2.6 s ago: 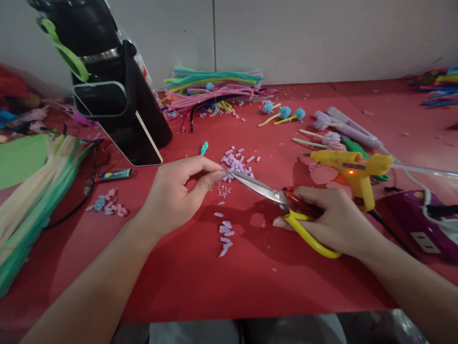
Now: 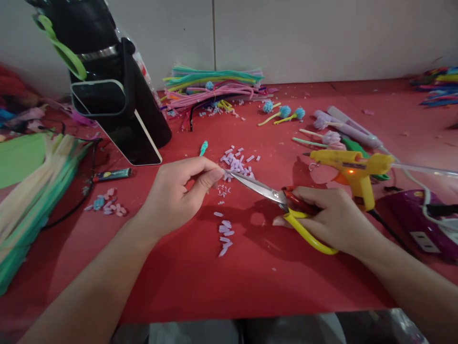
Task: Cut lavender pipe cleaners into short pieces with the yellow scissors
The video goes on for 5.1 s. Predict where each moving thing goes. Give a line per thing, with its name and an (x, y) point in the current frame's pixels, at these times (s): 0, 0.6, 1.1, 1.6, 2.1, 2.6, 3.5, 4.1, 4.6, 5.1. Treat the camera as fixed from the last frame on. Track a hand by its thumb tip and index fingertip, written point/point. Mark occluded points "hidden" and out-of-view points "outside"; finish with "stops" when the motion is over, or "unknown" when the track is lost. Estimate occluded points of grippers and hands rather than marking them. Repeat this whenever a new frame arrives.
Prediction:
short lavender pipe cleaner piece: (225, 171) (225, 170) (223, 168) (224, 169) (225, 169) (220, 166) (226, 189) (219, 211) hidden hidden
left hand: (175, 165)/(172, 178) (175, 164)/(171, 179) (173, 162)/(171, 180) (173, 163)/(173, 179) (174, 164)/(173, 179) (169, 160)/(165, 185) (180, 183)/(167, 199) (168, 203)/(169, 206) (175, 176)/(174, 178) (182, 173)/(185, 167)

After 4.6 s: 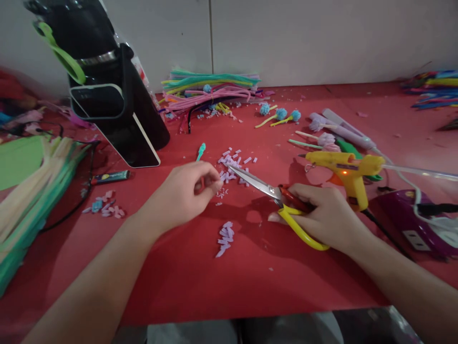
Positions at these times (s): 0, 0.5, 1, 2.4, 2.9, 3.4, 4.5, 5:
lavender pipe cleaner piece: hidden hidden (228, 176) (222, 167) (219, 160) (227, 159) (231, 162) (231, 161)
left hand: (173, 178)/(172, 180) (180, 175)/(183, 169) (181, 175)/(177, 173) (174, 159)/(173, 180) (167, 150)/(172, 164) (177, 152)/(181, 168) (180, 160)/(180, 168) (179, 160)/(177, 170)
right hand: (222, 210)/(253, 206) (222, 211)/(253, 205) (222, 209)/(257, 205) (221, 210)/(255, 206) (222, 209)/(250, 205) (221, 208)/(252, 205) (228, 202)/(253, 204) (226, 204)/(256, 208)

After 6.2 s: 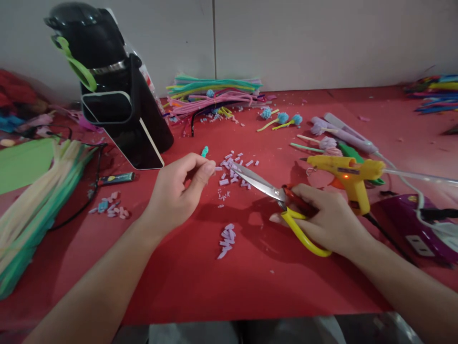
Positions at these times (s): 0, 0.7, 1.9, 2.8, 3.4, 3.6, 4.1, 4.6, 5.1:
left hand: (165, 159)/(164, 171) (173, 163)/(170, 180) (172, 163)/(169, 179) (171, 164)/(170, 179) (169, 162)/(164, 183) (169, 163)/(166, 182) (169, 163)/(164, 183) (169, 163)/(163, 183) (170, 161)/(161, 185)
right hand: (226, 212)/(251, 206) (222, 214)/(245, 208) (223, 213)/(248, 209) (222, 213)/(250, 210) (222, 217)/(248, 210) (222, 217)/(249, 211) (222, 217)/(246, 209) (223, 213)/(252, 210) (223, 221)/(252, 212)

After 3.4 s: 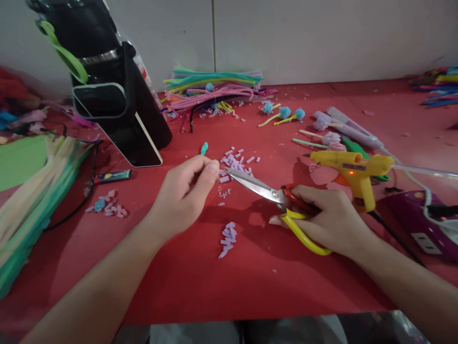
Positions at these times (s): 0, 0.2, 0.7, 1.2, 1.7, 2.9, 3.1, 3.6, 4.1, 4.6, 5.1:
left hand: (168, 159)/(163, 181) (169, 160)/(165, 180) (169, 159)/(164, 180) (169, 160)/(163, 181) (170, 158)/(161, 183) (172, 160)/(167, 181) (172, 160)/(170, 175) (171, 161)/(171, 172) stops
right hand: (224, 215)/(250, 208) (224, 215)/(252, 209) (224, 215)/(248, 207) (225, 211)/(255, 208) (224, 219)/(254, 209) (224, 212)/(253, 209) (225, 214)/(262, 208) (225, 212)/(252, 209) (226, 214)/(259, 208) (225, 214)/(251, 208) (225, 214)/(252, 209)

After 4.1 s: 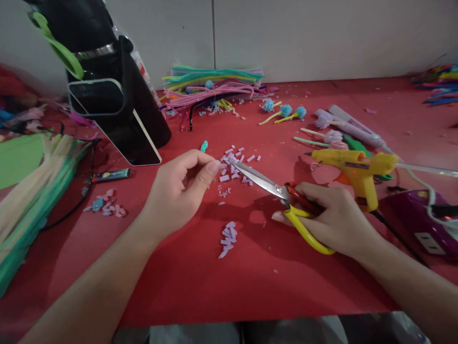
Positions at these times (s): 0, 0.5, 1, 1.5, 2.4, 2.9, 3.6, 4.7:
right hand: (226, 214)/(260, 207) (225, 214)/(252, 208) (225, 213)/(253, 208) (225, 214)/(251, 208) (225, 217)/(255, 209) stops

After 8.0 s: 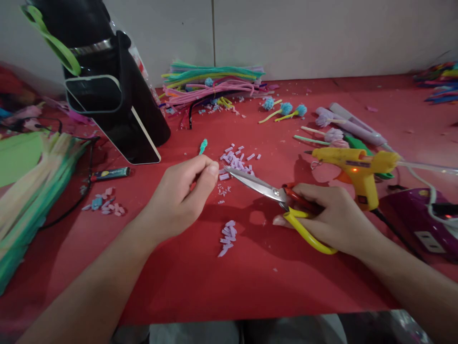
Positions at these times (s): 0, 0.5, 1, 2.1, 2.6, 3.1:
left hand: (168, 162)/(162, 182) (170, 160)/(164, 184) (170, 160)/(161, 184) (169, 158)/(167, 176) (171, 159)/(170, 177) (165, 154)/(156, 184)

